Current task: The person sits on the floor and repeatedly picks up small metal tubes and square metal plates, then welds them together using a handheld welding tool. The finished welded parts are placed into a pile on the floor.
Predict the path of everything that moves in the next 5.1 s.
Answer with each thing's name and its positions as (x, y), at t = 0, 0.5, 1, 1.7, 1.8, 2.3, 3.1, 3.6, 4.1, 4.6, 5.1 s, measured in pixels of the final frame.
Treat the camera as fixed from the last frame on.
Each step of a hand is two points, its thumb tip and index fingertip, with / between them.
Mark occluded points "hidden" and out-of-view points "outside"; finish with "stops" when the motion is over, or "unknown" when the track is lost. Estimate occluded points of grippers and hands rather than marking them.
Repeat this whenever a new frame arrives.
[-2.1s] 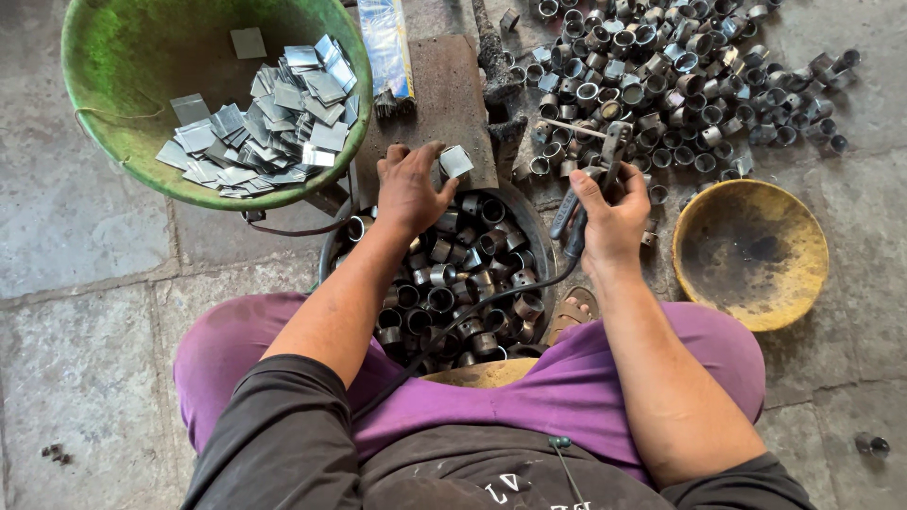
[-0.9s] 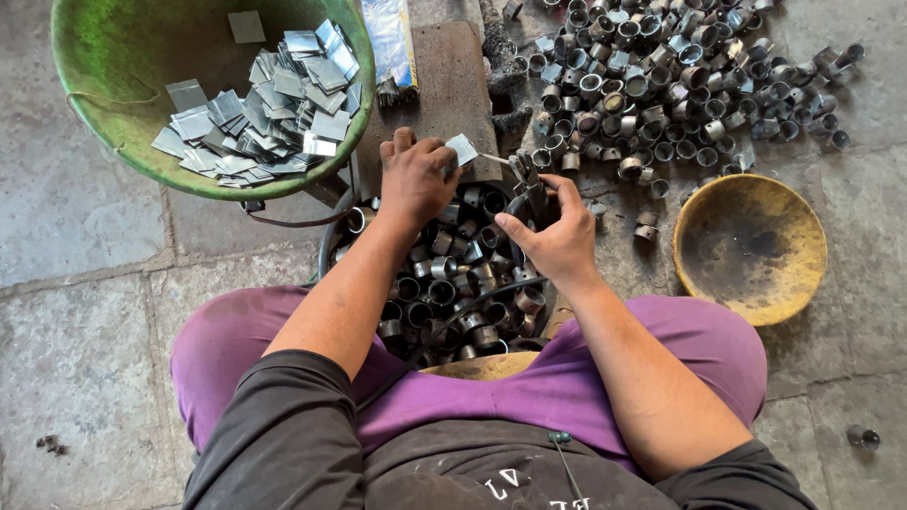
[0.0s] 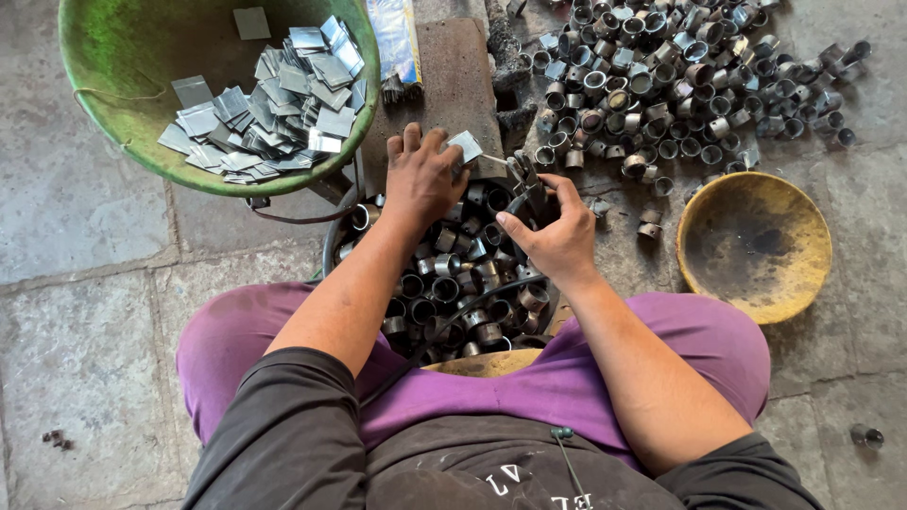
welding electrode holder: (533, 193) (538, 187) (539, 171) (531, 170) (531, 171) (533, 171) (528, 184) (514, 203) (513, 203) (523, 201) (570, 176)
left hand: (465, 174)/(455, 159) (461, 166)/(452, 160) (468, 177)/(455, 163) (472, 186)/(458, 161) (471, 186)/(458, 162) (471, 184)/(452, 161) (447, 166)/(444, 140) (400, 120)/(393, 94) (403, 121)/(399, 94) (391, 121)/(396, 91) (401, 116)/(400, 96)
right hand: (498, 216)/(536, 182) (501, 211)/(541, 178) (506, 190)/(537, 169) (500, 188)/(536, 161) (499, 188)/(535, 161) (506, 188)/(528, 164) (494, 205)/(526, 178) (493, 223)/(515, 191) (494, 222)/(517, 193) (504, 212)/(523, 193) (547, 175)/(580, 155)

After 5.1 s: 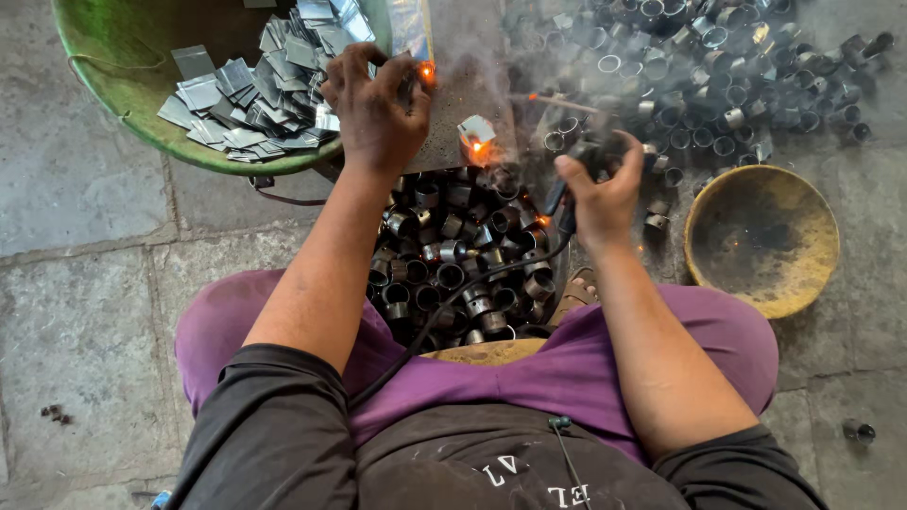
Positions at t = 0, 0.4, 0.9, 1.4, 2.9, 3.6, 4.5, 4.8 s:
welding electrode holder: (588, 163) (564, 154) (558, 149) hidden (698, 147) (605, 161) (607, 155) (615, 154)
short metal tube: hidden hidden hidden hidden hidden hidden (455, 203) (496, 182)
left hand: (414, 93)/(413, 71) (422, 102)/(419, 77) (424, 100)/(422, 72) (422, 102)/(416, 66) (399, 76)/(399, 69) (421, 237)/(424, 226) (445, 223)/(450, 208) (486, 204)/(493, 147)
right hand: (565, 161)/(600, 141) (528, 171)/(567, 136) (520, 171)/(561, 130) (536, 166)/(575, 126) (731, 127)/(726, 125) (610, 140)/(600, 142) (602, 145)/(601, 147) (606, 147)/(608, 151)

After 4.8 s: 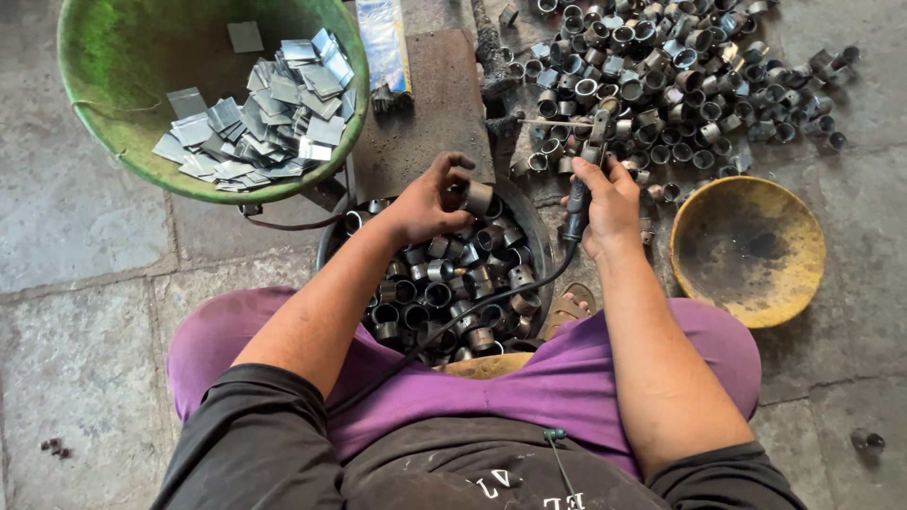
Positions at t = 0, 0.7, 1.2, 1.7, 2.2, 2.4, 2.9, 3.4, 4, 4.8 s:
welding electrode holder: (588, 167) (585, 177) (584, 183) (579, 184) (576, 177) (574, 176) (569, 170) (563, 168) (538, 188) (513, 199)
short metal tube: (478, 198) (443, 164) (448, 169) stops
square metal plate: hidden hidden hidden hidden (422, 143) (450, 163) (449, 164) (448, 162) (441, 154) (446, 150)
left hand: (469, 220)/(473, 166) (443, 184)/(441, 175) (358, 120)/(340, 102) (326, 127)/(308, 114) (415, 155)/(413, 131) (447, 182)/(443, 145) (447, 186)/(432, 140) (448, 184)/(435, 139) (442, 176)/(430, 141) (446, 174)/(438, 160)
right hand: (579, 161)/(582, 165) (577, 165)/(582, 167) (575, 172)/(582, 170) (570, 171)/(576, 173) (566, 168)/(571, 164) (564, 170)/(572, 160) (556, 173)/(568, 160) (543, 182)/(567, 158) (500, 211)/(545, 173) (482, 226)/(521, 181)

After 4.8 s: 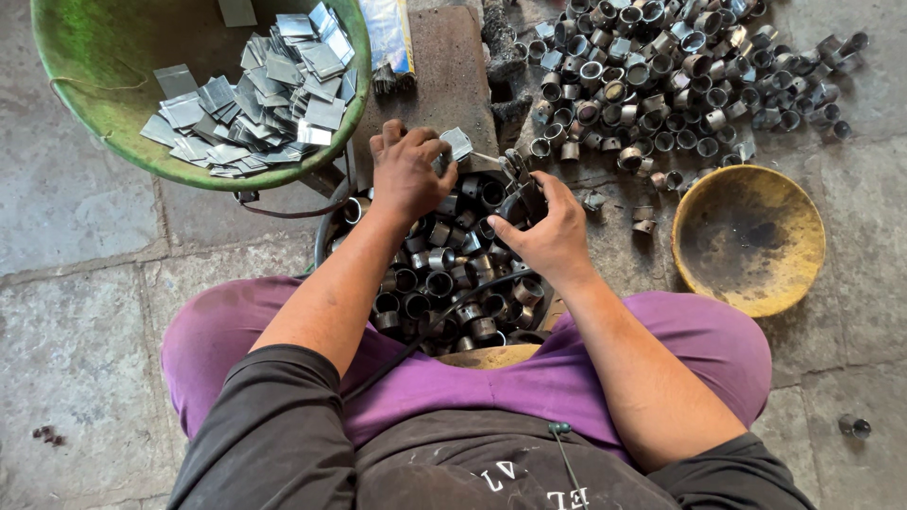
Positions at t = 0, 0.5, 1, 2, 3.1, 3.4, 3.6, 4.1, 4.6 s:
welding electrode holder: (523, 194) (522, 195) (524, 197) (487, 217) (482, 227) (477, 232) (474, 229) (554, 204) (629, 180)
left hand: (454, 167)/(446, 153) (453, 171)/(445, 155) (448, 182)/(445, 154) (410, 99)/(400, 79) (399, 85)/(387, 68) (395, 81)/(385, 67) (394, 81)/(381, 62) (402, 84)/(386, 60) (447, 184)/(456, 113)
right hand: (491, 221)/(532, 176) (489, 222)/(529, 177) (491, 223)/(528, 181) (469, 240)/(496, 187) (464, 244)/(479, 205) (459, 249)/(472, 208) (459, 247)/(474, 199) (466, 241)/(489, 197) (643, 151)/(632, 158)

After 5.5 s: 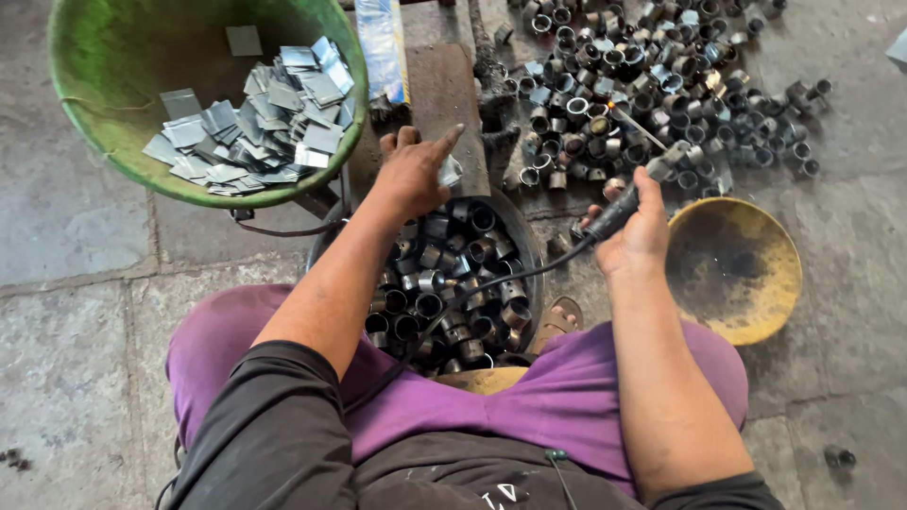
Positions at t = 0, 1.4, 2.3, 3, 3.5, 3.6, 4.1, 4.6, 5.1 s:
welding electrode holder: (635, 195) (685, 189) (666, 190) (655, 191) (650, 197) (650, 196) (643, 193) (638, 192) (633, 190)
short metal tube: (449, 177) (650, 118) hidden hidden hidden hidden hidden hidden hidden
square metal plate: (451, 170) (657, 111) hidden hidden hidden hidden hidden hidden hidden
short metal tube: hidden hidden (487, 241) (455, 172) stops
square metal plate: hidden hidden hidden hidden hidden hidden hidden (371, 130) (456, 166)
left hand: (439, 194)/(459, 124) (524, 211)/(534, 159) (474, 243)/(477, 241) (459, 191)/(449, 139) (350, 142)/(316, 124) (357, 153)/(321, 132) (361, 145)/(332, 136) (375, 152)/(359, 127) (450, 189)/(448, 167)
right hand: (645, 171)/(628, 183) (695, 167)/(681, 173) (674, 171)/(660, 178) (656, 175)/(649, 177) (656, 178)/(649, 182) (655, 177)/(648, 180) (645, 176)/(638, 180) (642, 175)/(637, 179) (631, 176)/(628, 181)

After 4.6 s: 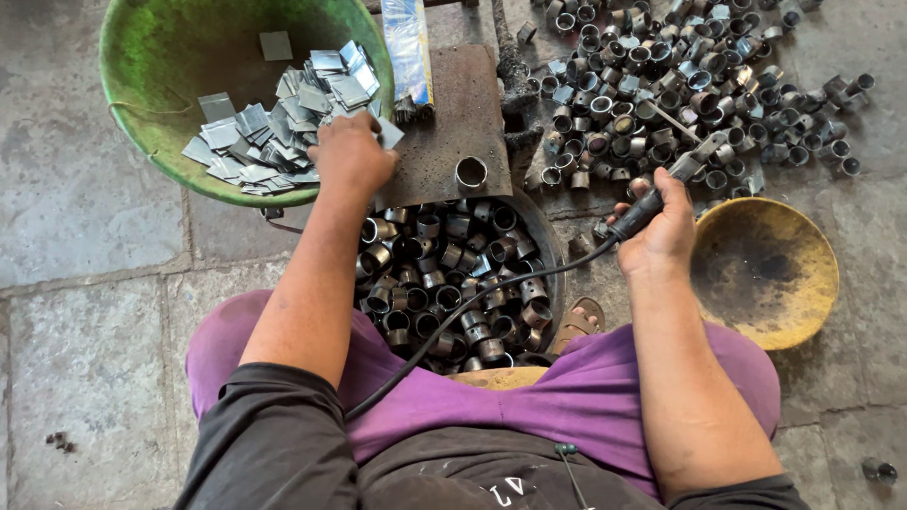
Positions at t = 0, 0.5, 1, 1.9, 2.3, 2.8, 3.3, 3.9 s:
welding electrode holder: (660, 190) (654, 187) (649, 184) (634, 181) (623, 175) (552, 178) (537, 186) (534, 187)
square metal plate: (387, 133) (472, 167) stops
left hand: (391, 155)/(375, 131) (465, 190)/(463, 168) (468, 190)/(462, 170) (469, 186)/(462, 168) (470, 186)/(462, 170) (471, 191)/(465, 170) (471, 193)/(465, 171) (468, 199)/(462, 172)
right hand: (664, 172)/(659, 176) (652, 173)/(649, 179) (649, 171)/(646, 174) (631, 171)/(630, 171) (614, 173)/(618, 179) (516, 216)/(561, 174) (505, 221)/(548, 176) (506, 221)/(550, 172)

